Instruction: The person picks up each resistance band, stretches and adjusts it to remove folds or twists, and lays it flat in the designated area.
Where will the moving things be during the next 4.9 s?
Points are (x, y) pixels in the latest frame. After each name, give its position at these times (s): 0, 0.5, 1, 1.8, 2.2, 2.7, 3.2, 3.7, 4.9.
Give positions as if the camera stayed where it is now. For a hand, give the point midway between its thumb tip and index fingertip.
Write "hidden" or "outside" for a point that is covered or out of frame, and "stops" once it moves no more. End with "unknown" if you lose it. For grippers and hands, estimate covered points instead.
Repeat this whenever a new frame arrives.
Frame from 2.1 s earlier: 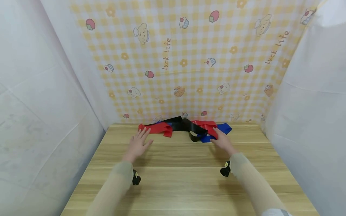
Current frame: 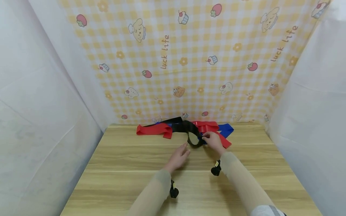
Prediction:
black resistance band: (192, 128) (188, 133) (186, 136) (184, 138) (184, 138) (183, 138) (179, 139) (182, 144) (178, 151)
left hand: (186, 147) (184, 148) (181, 154) (174, 150) (174, 150) (174, 149) (174, 145) (178, 144) (155, 161)
right hand: (201, 138) (190, 143) (181, 151) (181, 156) (179, 154) (180, 154) (178, 151) (179, 147) (196, 143)

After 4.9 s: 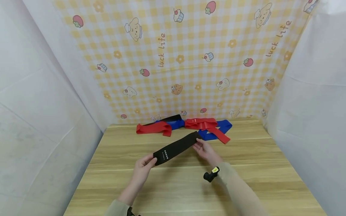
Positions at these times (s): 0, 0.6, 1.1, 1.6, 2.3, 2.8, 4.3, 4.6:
black resistance band: (177, 148) (173, 153) (172, 154) (170, 155) (168, 156) (165, 157) (157, 158) (156, 158)
left hand: (155, 157) (147, 166) (147, 166) (148, 169) (149, 177) (151, 184) (151, 187) (150, 187)
right hand: (195, 139) (192, 140) (191, 138) (187, 137) (180, 136) (174, 136) (161, 135) (160, 134)

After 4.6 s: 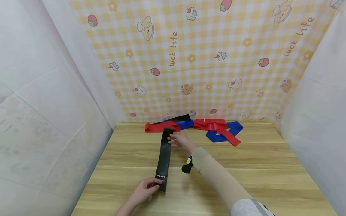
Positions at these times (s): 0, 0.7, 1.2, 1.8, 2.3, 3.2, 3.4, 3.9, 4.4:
right hand: (169, 134) (168, 135) (168, 136) (164, 139) (164, 141) (163, 142) (162, 142) (164, 141) (167, 141)

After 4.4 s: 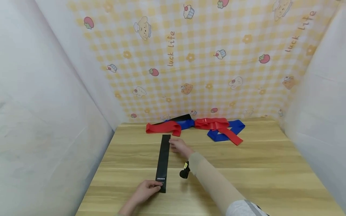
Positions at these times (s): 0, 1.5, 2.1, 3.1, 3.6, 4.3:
black resistance band: (163, 162) (168, 162) (172, 162) stops
red resistance band: (164, 127) (164, 127) (164, 127) (164, 128) (164, 131) (174, 131)
left hand: (159, 189) (170, 146) (169, 146) (171, 145) (171, 136) (170, 130)
right hand: (167, 142) (185, 142) (178, 138) (175, 133) (175, 130) (179, 136)

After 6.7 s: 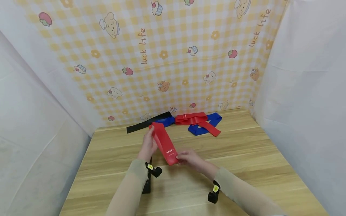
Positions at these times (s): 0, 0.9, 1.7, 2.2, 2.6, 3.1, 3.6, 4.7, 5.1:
red resistance band: (164, 143) (162, 148) (162, 152) (162, 153) (163, 151) (163, 150) (162, 153) (160, 153) (160, 155)
left hand: (151, 126) (147, 125) (145, 124) (143, 126) (144, 126) (142, 127) (141, 131) (144, 128) (145, 129)
right hand: (173, 158) (175, 169) (176, 175) (178, 176) (178, 166) (177, 165) (176, 169) (171, 174) (167, 180)

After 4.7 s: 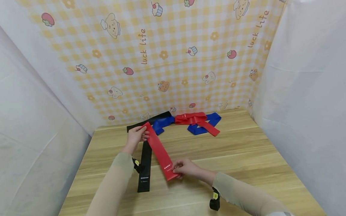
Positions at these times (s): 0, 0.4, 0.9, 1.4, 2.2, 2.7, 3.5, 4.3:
red resistance band: (159, 152) (159, 154) (158, 156) (159, 159) stops
left hand: (144, 127) (145, 129) (146, 130) (151, 135) (152, 133) stops
right hand: (170, 173) (166, 178) (165, 181) (162, 182) (160, 185) stops

